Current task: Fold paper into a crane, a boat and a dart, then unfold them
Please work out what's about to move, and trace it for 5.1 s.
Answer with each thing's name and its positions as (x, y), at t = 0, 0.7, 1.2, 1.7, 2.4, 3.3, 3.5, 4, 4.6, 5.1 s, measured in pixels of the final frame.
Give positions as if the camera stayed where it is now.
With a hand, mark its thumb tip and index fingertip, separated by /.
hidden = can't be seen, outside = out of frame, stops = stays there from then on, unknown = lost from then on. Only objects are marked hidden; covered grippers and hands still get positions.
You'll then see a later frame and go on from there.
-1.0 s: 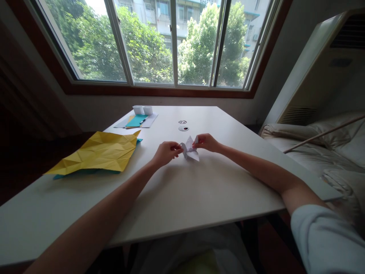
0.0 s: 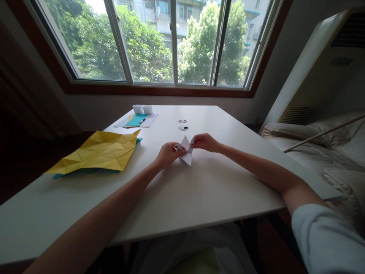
white paper crane: (186, 151) (188, 150) (201, 134) (227, 124) (228, 125) stops
yellow paper sheet: (101, 152) (101, 152) (101, 152) (101, 152) (101, 152) (101, 152) (101, 152) (101, 152) (99, 149) (141, 125)
left hand: (187, 151)/(184, 151) (186, 146)/(184, 145) (182, 141)/(181, 144) (186, 144)/(184, 144) (186, 145)/(185, 146) (179, 148)/(178, 149) (169, 146)/(165, 149) (145, 145)/(132, 142) (140, 147)/(131, 150) (157, 137)/(155, 138)
right hand: (191, 148)/(193, 147) (191, 149)/(190, 146) (203, 133)/(203, 132) (227, 125)/(229, 124) (230, 124)/(231, 123) (229, 122)/(230, 118) (212, 142)/(211, 142) (210, 153)/(208, 154) stops

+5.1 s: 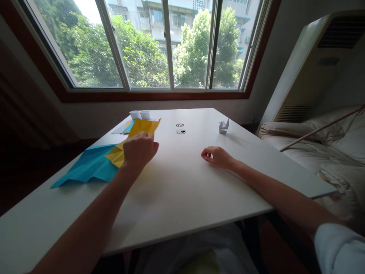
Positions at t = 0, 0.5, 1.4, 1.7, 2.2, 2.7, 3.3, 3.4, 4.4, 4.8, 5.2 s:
yellow paper sheet: (136, 133) (185, 155) (189, 159) (188, 161) (185, 164) (189, 175) (190, 177) (188, 176) (186, 166) (184, 157) (187, 156)
left hand: (152, 143)/(151, 144) (194, 177)/(190, 177) (197, 174)/(192, 159) (196, 173)/(188, 157) (176, 179)/(173, 155) (183, 164)/(180, 159) (178, 166)/(175, 153) (173, 164)/(167, 153) (171, 159)/(167, 150) (168, 151)/(163, 144) (170, 154)/(167, 145)
right hand: (205, 157)/(202, 158) (207, 147)/(204, 148) (197, 163)/(197, 162) (193, 169)/(190, 156) (204, 179)/(197, 154) (199, 163)/(198, 162) (201, 164)/(198, 151) (203, 164)/(199, 151) (203, 158)/(203, 146) (204, 150)/(206, 142) (207, 151)/(206, 146)

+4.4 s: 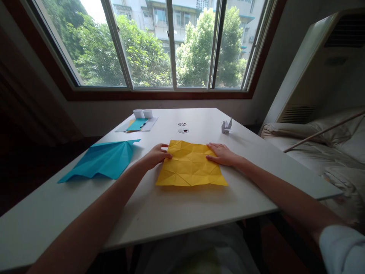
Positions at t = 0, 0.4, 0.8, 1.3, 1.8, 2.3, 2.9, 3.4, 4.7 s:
yellow paper sheet: (190, 163) (188, 154) (191, 154) (192, 155) (192, 163) (192, 165) (195, 165) (194, 167) (189, 159)
left hand: (174, 157)/(171, 147) (172, 149)/(167, 142) (174, 151)/(171, 143) (171, 152)/(171, 149) (168, 156)/(169, 155) (166, 157)/(171, 158) (188, 164)/(190, 162) (191, 167)/(192, 157) (170, 161)/(168, 150)
right hand: (206, 156)/(206, 145) (207, 149)/(209, 140) (210, 150)/(209, 145) (210, 149)/(211, 148) (212, 154)/(209, 153) (217, 153)/(208, 156) (207, 159)/(204, 158) (199, 163)/(195, 156) (212, 155)/(208, 151)

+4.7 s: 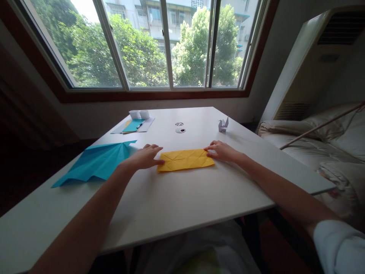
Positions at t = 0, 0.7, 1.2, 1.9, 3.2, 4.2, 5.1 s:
yellow paper sheet: (185, 159) (185, 159) (186, 155) (189, 152) (190, 164) stops
left hand: (166, 162)/(164, 150) (174, 169)/(177, 167) (173, 161)/(170, 166) (171, 145)/(171, 141) (170, 155)/(170, 154) (184, 158)/(178, 160) (181, 178)/(179, 159)
right hand: (207, 154)/(204, 150) (206, 154)/(202, 151) (201, 164)/(197, 159) (210, 141)/(206, 135) (205, 152)/(203, 150) (193, 158)/(198, 158) (204, 175)/(197, 157)

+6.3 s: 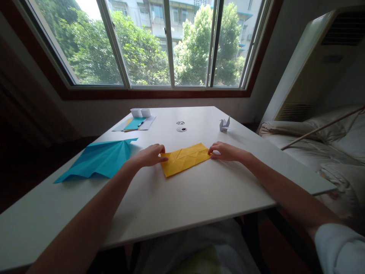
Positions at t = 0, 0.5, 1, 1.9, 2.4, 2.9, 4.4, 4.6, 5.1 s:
yellow paper sheet: (185, 159) (184, 159) (195, 164) (195, 161) stops
left hand: (169, 158)/(164, 156) (184, 147)/(183, 149) (200, 161)/(196, 162) (182, 163)/(184, 159) (176, 158)/(174, 151) (172, 148)/(170, 147) (172, 154)/(172, 152) (167, 156)/(171, 156) (182, 161)/(185, 161)
right hand: (212, 157)/(209, 156) (209, 156)/(204, 153) (204, 148)/(202, 151) (208, 142)/(209, 146) (211, 154)/(205, 152) (210, 154)/(204, 152) (212, 152)/(210, 150) (214, 151)/(210, 152) (208, 155)/(206, 156)

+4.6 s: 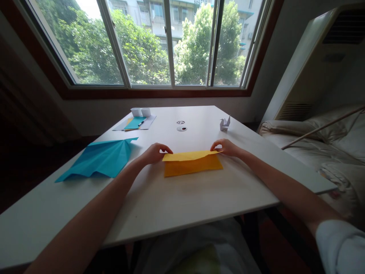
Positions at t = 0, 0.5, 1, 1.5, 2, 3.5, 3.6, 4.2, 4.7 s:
left hand: (168, 155)/(172, 155) (183, 160)/(186, 160) (192, 170)/(195, 158) (192, 171)/(194, 159) (176, 177)/(177, 157) (167, 157)/(165, 153) (170, 161)/(167, 154) (170, 159)/(166, 153) (171, 154)/(168, 153)
right hand: (214, 150)/(211, 151) (209, 154)/(206, 155) (200, 164)/(193, 156) (202, 165)/(196, 156) (218, 173)/(207, 154) (210, 143)/(209, 143) (211, 145)/(211, 144) (212, 157)/(209, 151) (213, 158)/(209, 148)

